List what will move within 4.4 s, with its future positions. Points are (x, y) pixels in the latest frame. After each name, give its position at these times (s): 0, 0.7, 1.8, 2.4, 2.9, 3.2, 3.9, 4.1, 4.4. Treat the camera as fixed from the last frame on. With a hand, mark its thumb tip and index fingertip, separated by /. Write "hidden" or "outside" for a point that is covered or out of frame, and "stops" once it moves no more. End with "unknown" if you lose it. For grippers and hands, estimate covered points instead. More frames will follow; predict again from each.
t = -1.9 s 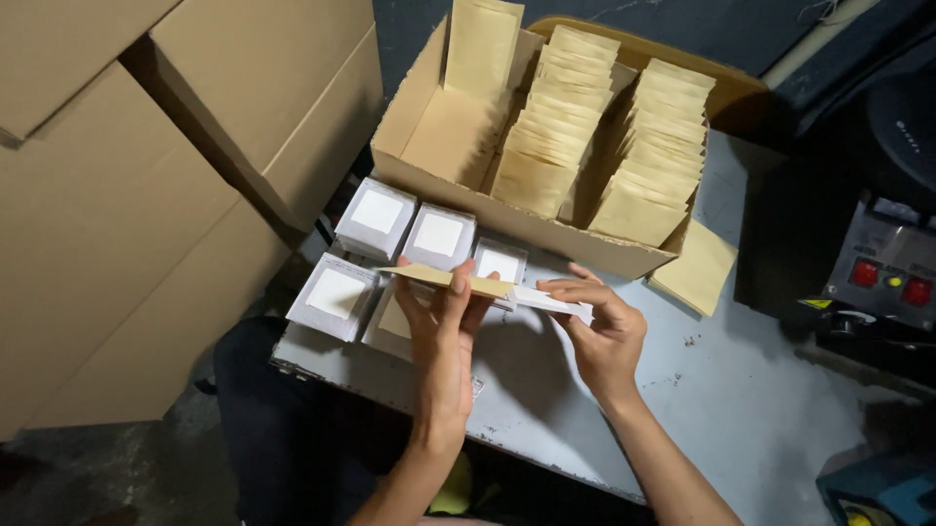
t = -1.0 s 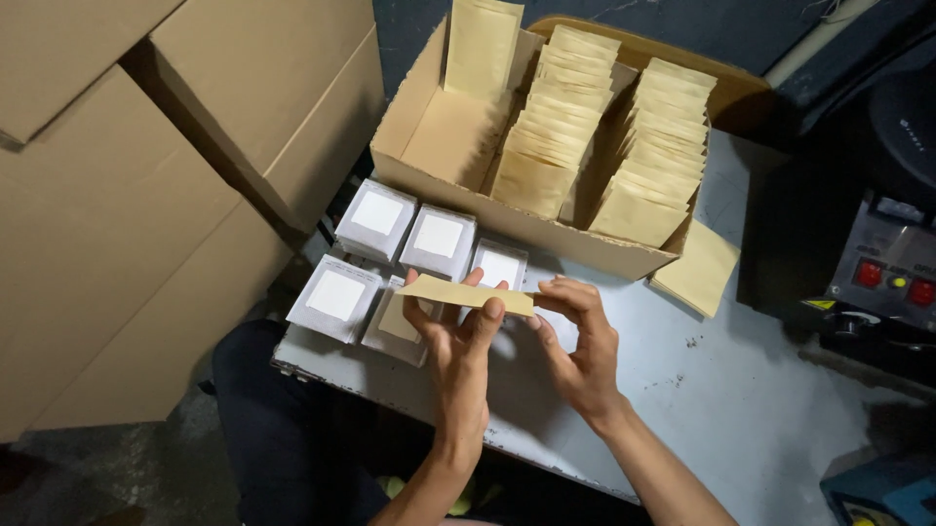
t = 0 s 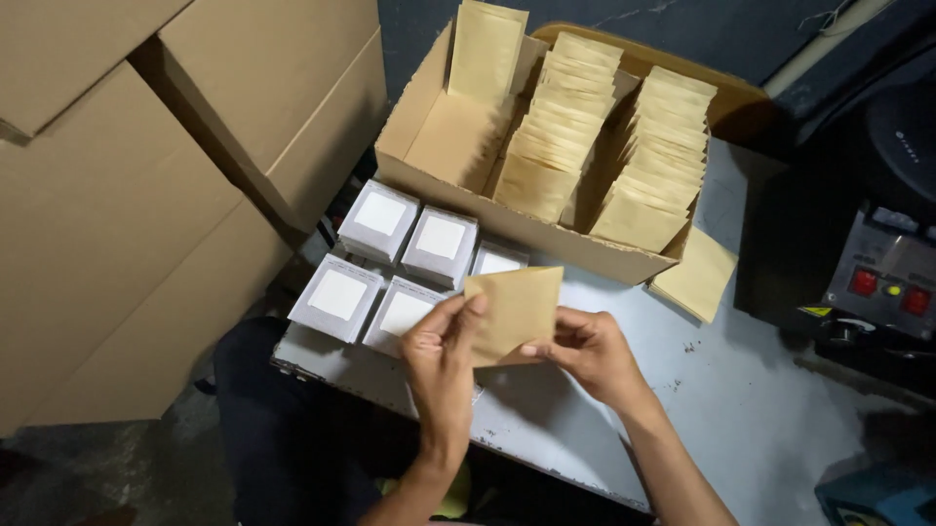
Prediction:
kraft paper pouch: (513, 314) (527, 254) (478, 56) stops
left hand: (480, 303)/(491, 306) (505, 234)/(497, 226) (442, 19)/(444, 25) (443, 20)/(446, 24) (442, 25)/(439, 13) (416, 120)/(416, 96) (523, 332)/(522, 305) (535, 354)/(535, 332) (517, 367)/(524, 336)
right hand: (527, 350)/(522, 324) (560, 254)/(573, 248) (521, 37)/(517, 32) (515, 37)/(513, 30) outside (742, 60)/(745, 59) (678, 310)/(686, 290) (688, 307)/(682, 288) (686, 306)/(677, 295)

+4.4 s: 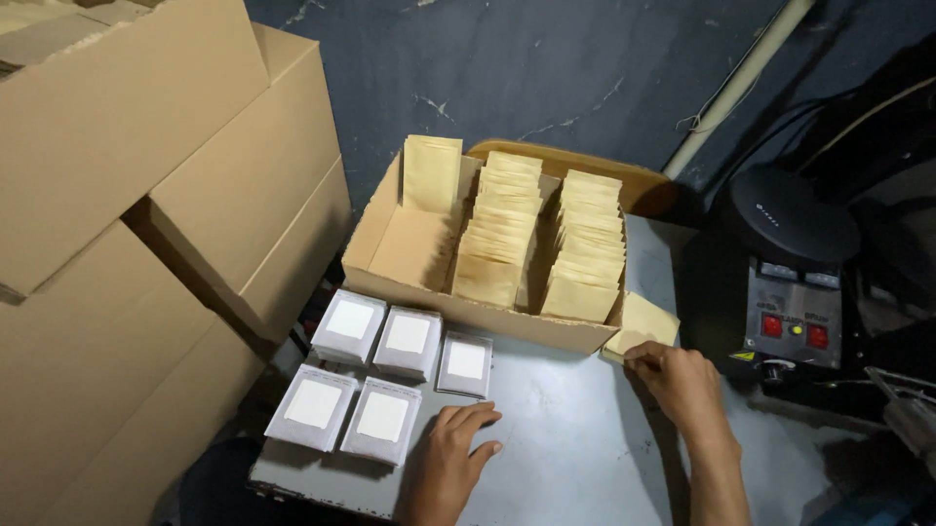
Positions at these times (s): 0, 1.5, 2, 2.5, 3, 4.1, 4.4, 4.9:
kraft paper pouch: (645, 327) (527, 422) (524, 409) (538, 437) (526, 407) (507, 404) stops
left hand: (497, 450)/(499, 417) (462, 451)/(484, 407) (463, 441)/(447, 390) (526, 437)/(495, 376) (511, 424)/(500, 396) (475, 419)/(469, 434) (462, 419)/(468, 433) (464, 421)/(470, 431)
right hand: (639, 367)/(630, 359) (555, 401)/(564, 415) (551, 396)/(555, 344) (557, 398)/(537, 385) (557, 385)/(562, 368) (554, 398)/(555, 382) (550, 391)/(551, 400) (552, 397)/(533, 395)

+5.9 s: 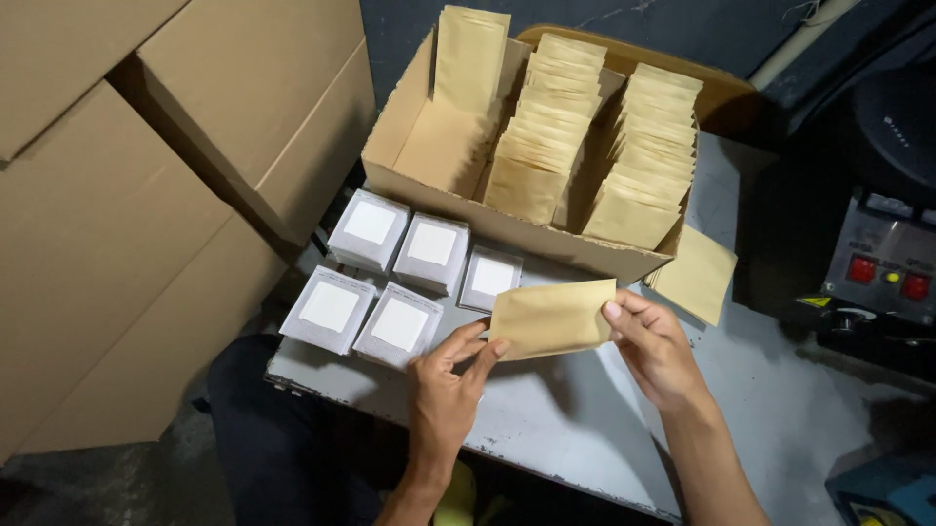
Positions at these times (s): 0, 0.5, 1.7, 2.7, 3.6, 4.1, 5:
kraft paper pouch: (551, 319) (545, 345) (480, 322) (367, 309) (441, 286) (465, 302) (473, 303)
white filter sachet: (493, 276) (493, 276) (493, 276) (483, 283) (546, 307) (561, 323) (543, 317)
left hand: (505, 347)/(487, 324) (482, 337)/(490, 330) (502, 351)/(414, 264) (383, 318)/(292, 271) (443, 282)/(386, 250) (490, 306)/(407, 266) (499, 307)/(422, 266)
right hand: (609, 306)/(611, 332) (602, 323)/(571, 322) (512, 380)/(514, 340) (493, 303)/(484, 292) (548, 311)/(559, 309) (533, 318)/(546, 308) (528, 319)/(538, 292)

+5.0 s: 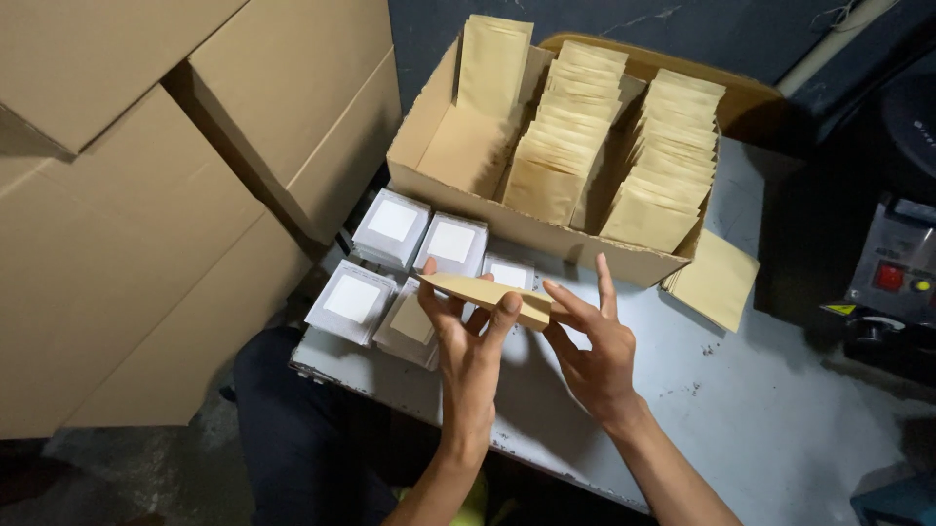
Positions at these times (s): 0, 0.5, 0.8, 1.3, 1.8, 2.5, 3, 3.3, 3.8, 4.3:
kraft paper pouch: (487, 295) (522, 304) (601, 293) (544, 326) (507, 287) (472, 60) (480, 66) (478, 64) (485, 69) (485, 69)
left hand: (511, 298)/(439, 260) (478, 277)/(507, 282) (520, 307)/(511, 290) (506, 319)/(507, 312) (466, 260)/(464, 256) (444, 20)/(442, 23) (443, 37)/(443, 42) (441, 35)/(442, 36) (439, 63)/(435, 50) (468, 301)/(469, 282)
right hand: (541, 315)/(551, 287) (540, 346)/(605, 281) (627, 287)/(640, 287) (580, 303)/(578, 301) (544, 281)/(558, 270) (524, 34)/(524, 24) (525, 58)/(527, 56) (523, 49)/(522, 49) (546, 28)/(540, 4) (699, 281)/(707, 267)

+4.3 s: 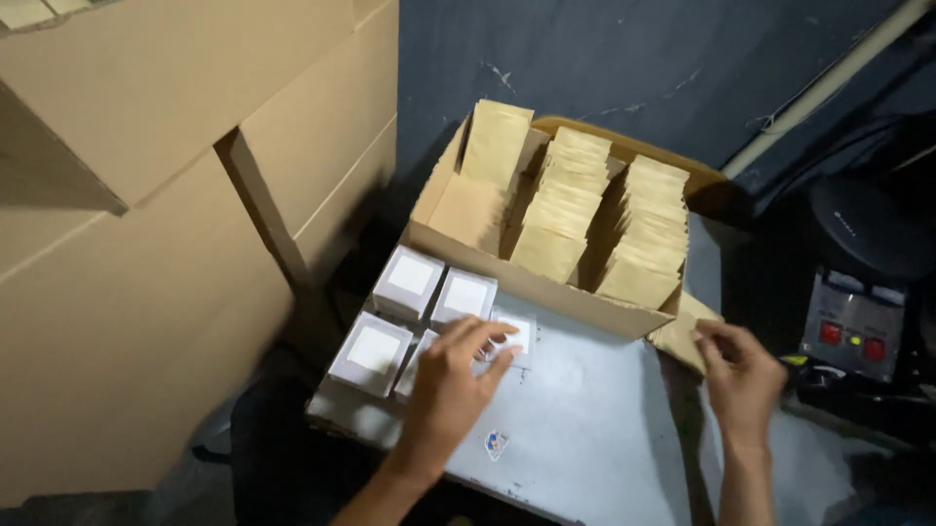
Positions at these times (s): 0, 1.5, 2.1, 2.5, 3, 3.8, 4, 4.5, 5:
kraft paper pouch: (684, 329) (566, 361) (571, 373) (576, 396) (610, 411) (574, 381) stops
left hand: (517, 354)/(518, 336) (540, 370)/(536, 389) (541, 377)/(525, 338) (524, 382)/(543, 350) (582, 400)/(575, 395) (548, 400)/(539, 390) stops
right hand: (696, 335)/(701, 324) (582, 370)/(588, 340) (617, 375)/(608, 365) (598, 383)/(596, 336) (594, 383)/(569, 359) (616, 374)/(628, 354) (614, 379)/(634, 370) (619, 378)/(615, 374) (617, 379)/(604, 367)

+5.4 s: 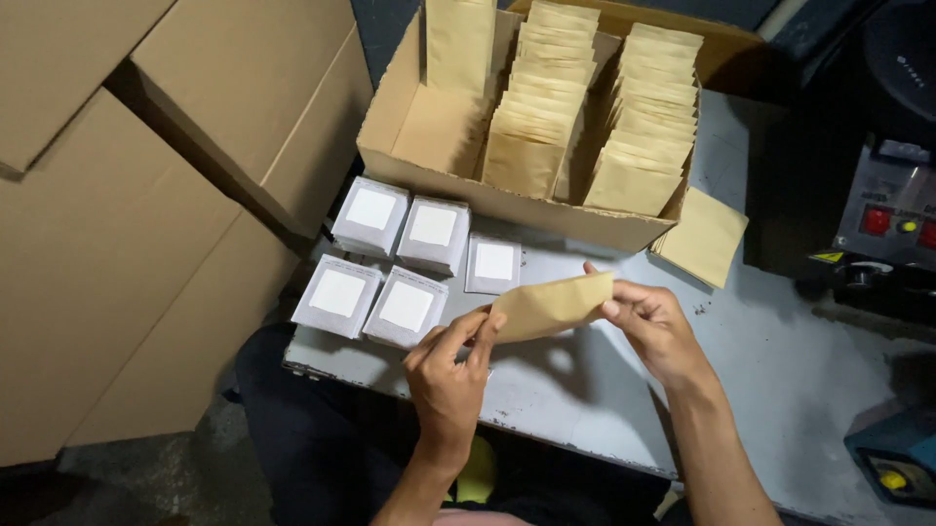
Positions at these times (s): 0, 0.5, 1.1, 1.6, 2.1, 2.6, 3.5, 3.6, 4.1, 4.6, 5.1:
kraft paper pouch: (551, 307) (558, 292) (379, 280) (341, 273) (415, 242) (431, 257) (458, 261) (466, 261) (469, 168) (448, 17) (454, 36)
white filter sachet: (494, 263) (494, 263) (494, 263) (491, 263) (587, 255) (552, 275) hidden hidden hidden hidden hidden
left hand: (499, 319)/(488, 317) (493, 324)/(439, 261) (381, 286)/(325, 241) (322, 258)/(294, 236) (379, 216)/(367, 221) (393, 230)/(386, 233) (425, 226)/(421, 236) (418, 227)/(437, 239) (453, 130)/(439, 104) outside/(411, 0) (418, 11)/(417, 20)
right hand: (606, 306)/(580, 287) (596, 321)/(582, 298) (510, 299)/(505, 297) (478, 283)/(473, 284) (583, 283)/(597, 263) (528, 290)/(542, 280) (506, 287)/(531, 243) (499, 288)/(554, 236) (504, 164)/(521, 132) outside (487, 18)/(485, 16)

